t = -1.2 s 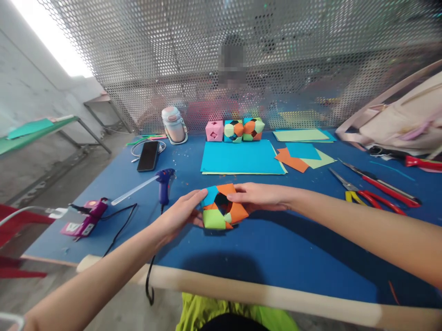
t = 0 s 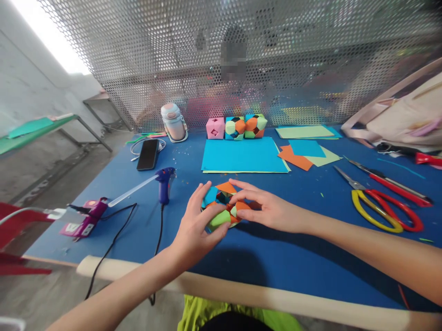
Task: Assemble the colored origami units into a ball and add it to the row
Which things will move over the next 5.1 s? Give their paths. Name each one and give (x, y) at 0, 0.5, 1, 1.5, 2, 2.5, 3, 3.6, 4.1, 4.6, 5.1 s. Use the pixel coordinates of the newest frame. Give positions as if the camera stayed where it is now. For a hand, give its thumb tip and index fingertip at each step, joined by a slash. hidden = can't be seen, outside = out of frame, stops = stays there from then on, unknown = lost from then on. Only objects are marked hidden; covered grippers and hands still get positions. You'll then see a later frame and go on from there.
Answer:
left hand: (225, 221)/(227, 210) (222, 219)/(221, 209) (221, 220)/(219, 210) (217, 226)/(221, 212) (217, 225)/(221, 211) (220, 223)/(224, 215) (217, 223)/(223, 215) (222, 225)/(223, 215) stops
right hand: (235, 214)/(227, 208) (234, 217)/(229, 215) (233, 220)/(228, 215) (233, 223)/(225, 212) (231, 222)/(225, 211) (232, 224)/(228, 218) (231, 225)/(227, 218) (231, 225)/(228, 221) (227, 224)/(223, 216) (224, 221)/(214, 199) (233, 216)/(227, 186)

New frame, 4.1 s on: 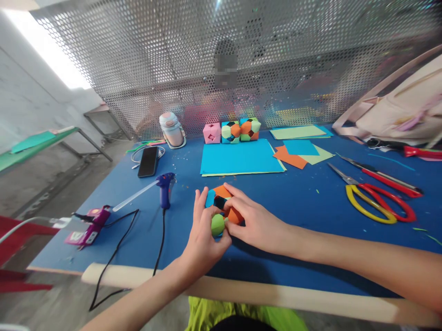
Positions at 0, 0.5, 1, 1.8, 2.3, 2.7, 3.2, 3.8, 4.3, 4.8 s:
left hand: (221, 226)/(224, 215) (221, 225)/(224, 214) (222, 224)/(221, 203) (209, 214)/(211, 197) (220, 215)/(208, 194) (217, 210)/(205, 195) (214, 208)/(206, 195) (216, 209)/(207, 195) (202, 194)/(210, 201) (219, 195)/(224, 189)
right hand: (227, 223)/(223, 216) (224, 221)/(213, 201) (232, 216)/(225, 187) (228, 210)/(225, 187) (229, 207)/(227, 188) (228, 207)/(226, 187) (229, 209)/(227, 188) (224, 217)/(227, 189) (223, 221)/(225, 191) (223, 222)/(222, 193)

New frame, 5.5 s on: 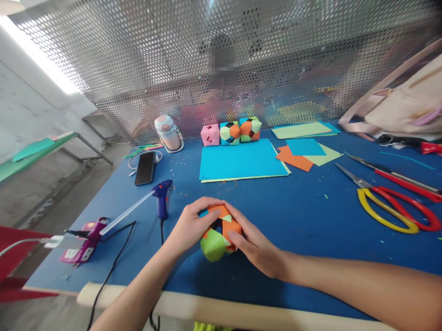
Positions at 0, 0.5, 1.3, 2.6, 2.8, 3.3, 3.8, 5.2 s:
multicolored modular origami ball: (219, 232) (218, 232) (218, 234) (228, 209) (233, 209) (236, 210) (238, 205) (238, 204)
left hand: (220, 210)/(226, 205) (222, 211)/(224, 204) (211, 200)/(222, 203) (220, 177)/(230, 201) (226, 177)/(230, 193) (216, 181)/(216, 189) (238, 212)/(226, 191) (240, 221)/(224, 191)
right hand: (226, 233)/(222, 203) (226, 232)/(222, 201) (229, 243)/(229, 200) (229, 193)/(224, 197) (235, 191)/(228, 190) (243, 205)/(230, 185) (245, 197)/(238, 176) (251, 199)/(243, 180)

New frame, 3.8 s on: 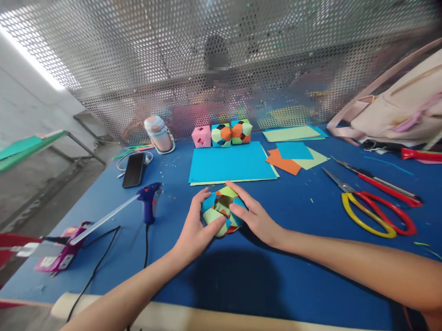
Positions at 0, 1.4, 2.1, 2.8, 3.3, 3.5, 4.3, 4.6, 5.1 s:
left hand: (222, 218)/(212, 196) (224, 227)/(210, 196) (229, 229)/(216, 195) (228, 224)/(214, 195) (224, 229)/(214, 192) (218, 221)/(214, 192) (216, 223)/(214, 195) (215, 223)/(211, 194) (213, 223)/(220, 203)
right hand: (229, 203)/(224, 181) (236, 204)/(231, 184) (234, 198)/(228, 182) (236, 195)/(228, 180) (236, 195)/(227, 181) (234, 197)/(229, 182) (236, 232)/(225, 180) (230, 227)/(224, 184) (232, 216)/(225, 186)

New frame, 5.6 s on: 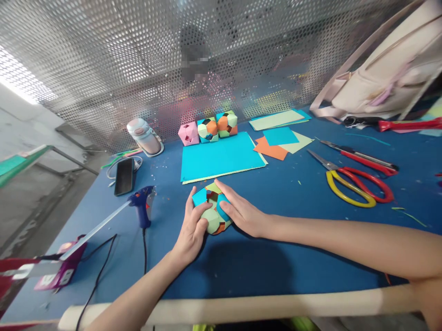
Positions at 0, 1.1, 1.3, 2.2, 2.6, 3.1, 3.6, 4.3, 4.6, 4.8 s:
left hand: (205, 218)/(212, 205) (209, 217)/(201, 192) (209, 218)/(207, 195) (217, 231)/(215, 200) (221, 239)/(216, 204) (220, 243)/(221, 221) (219, 232)/(213, 211) (218, 239)/(208, 208) (218, 237)/(209, 209) (219, 235)/(209, 211)
right hand: (217, 203)/(212, 181) (225, 233)/(208, 182) (225, 235)/(208, 184) (218, 231)/(206, 194) (220, 230)/(207, 193) (218, 227)/(208, 193) (220, 216)/(208, 189) stops

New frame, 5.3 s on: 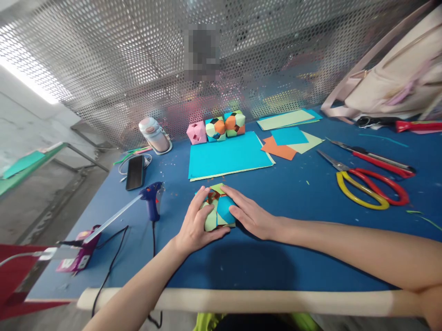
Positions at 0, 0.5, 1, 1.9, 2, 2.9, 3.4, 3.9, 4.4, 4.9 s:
left hand: (227, 230)/(217, 207) (227, 227)/(217, 206) (225, 225)/(216, 206) (228, 225)/(218, 205) (228, 225)/(217, 204) (226, 223)/(217, 202) (221, 220)/(216, 201) (222, 222)/(220, 203) (218, 228)/(214, 199) (219, 228)/(212, 202)
right hand: (227, 210)/(217, 187) (225, 210)/(215, 188) (226, 220)/(213, 203) (220, 213)/(210, 192) (220, 214)/(210, 190) (232, 219)/(215, 184) (229, 214)/(209, 186) (221, 216)/(209, 188) (223, 213)/(210, 187) (226, 209)/(212, 186)

